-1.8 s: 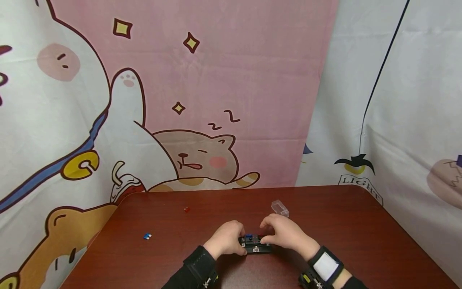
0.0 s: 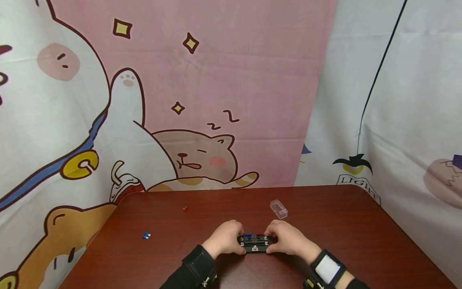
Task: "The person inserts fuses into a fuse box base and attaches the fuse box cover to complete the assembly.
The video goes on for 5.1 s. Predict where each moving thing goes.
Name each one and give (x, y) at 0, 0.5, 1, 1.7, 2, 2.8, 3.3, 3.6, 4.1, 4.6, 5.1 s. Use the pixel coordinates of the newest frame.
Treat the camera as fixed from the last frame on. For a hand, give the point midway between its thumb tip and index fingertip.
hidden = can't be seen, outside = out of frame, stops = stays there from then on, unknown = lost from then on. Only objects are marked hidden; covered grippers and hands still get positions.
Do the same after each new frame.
left hand: (243, 249) (243, 249) (239, 247) (215, 239) (202, 235) (163, 228) (147, 227) (144, 230) (141, 235) stops

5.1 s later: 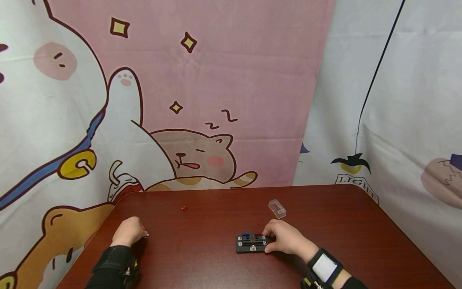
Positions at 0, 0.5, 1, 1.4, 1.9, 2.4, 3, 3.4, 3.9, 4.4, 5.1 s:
blue blade fuse: (146, 235) (146, 236) (146, 236) (148, 235) (164, 227) (184, 225) (208, 228) (224, 233) (240, 235) hidden hidden

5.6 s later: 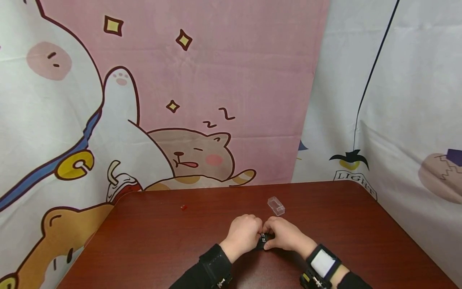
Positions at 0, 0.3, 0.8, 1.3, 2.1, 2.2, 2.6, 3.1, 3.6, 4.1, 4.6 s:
left hand: (258, 237) (259, 237) (259, 237) (259, 238) (257, 239) (254, 237) (239, 228) (219, 220) (201, 213) (188, 210) (179, 211)

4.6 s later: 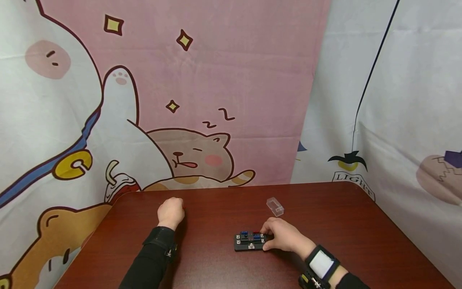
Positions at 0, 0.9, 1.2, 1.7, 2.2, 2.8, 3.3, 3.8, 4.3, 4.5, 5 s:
red blade fuse: hidden hidden hidden hidden hidden hidden hidden (209, 211) (217, 215) (221, 217) (233, 226)
left hand: (178, 212) (180, 209) (180, 208) (182, 207) (181, 207) (184, 205) (195, 209) (204, 212) (214, 216) (219, 218) (232, 226)

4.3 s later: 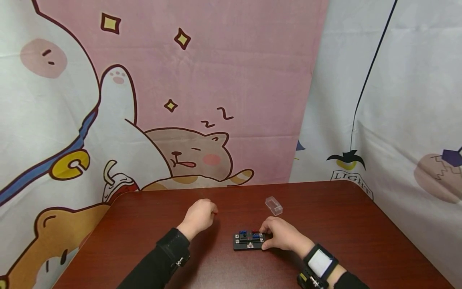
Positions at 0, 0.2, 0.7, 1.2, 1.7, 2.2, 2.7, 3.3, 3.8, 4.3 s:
red blade fuse: (216, 214) (220, 217) (232, 225) hidden hidden hidden hidden hidden hidden hidden
left hand: (213, 216) (218, 218) (231, 226) (242, 234) (245, 237) (245, 238) stops

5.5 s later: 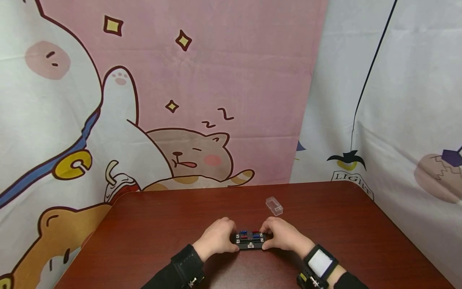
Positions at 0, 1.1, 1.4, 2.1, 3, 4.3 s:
right hand: (260, 245) (261, 245) (261, 242) (269, 217) (275, 209) (274, 211)

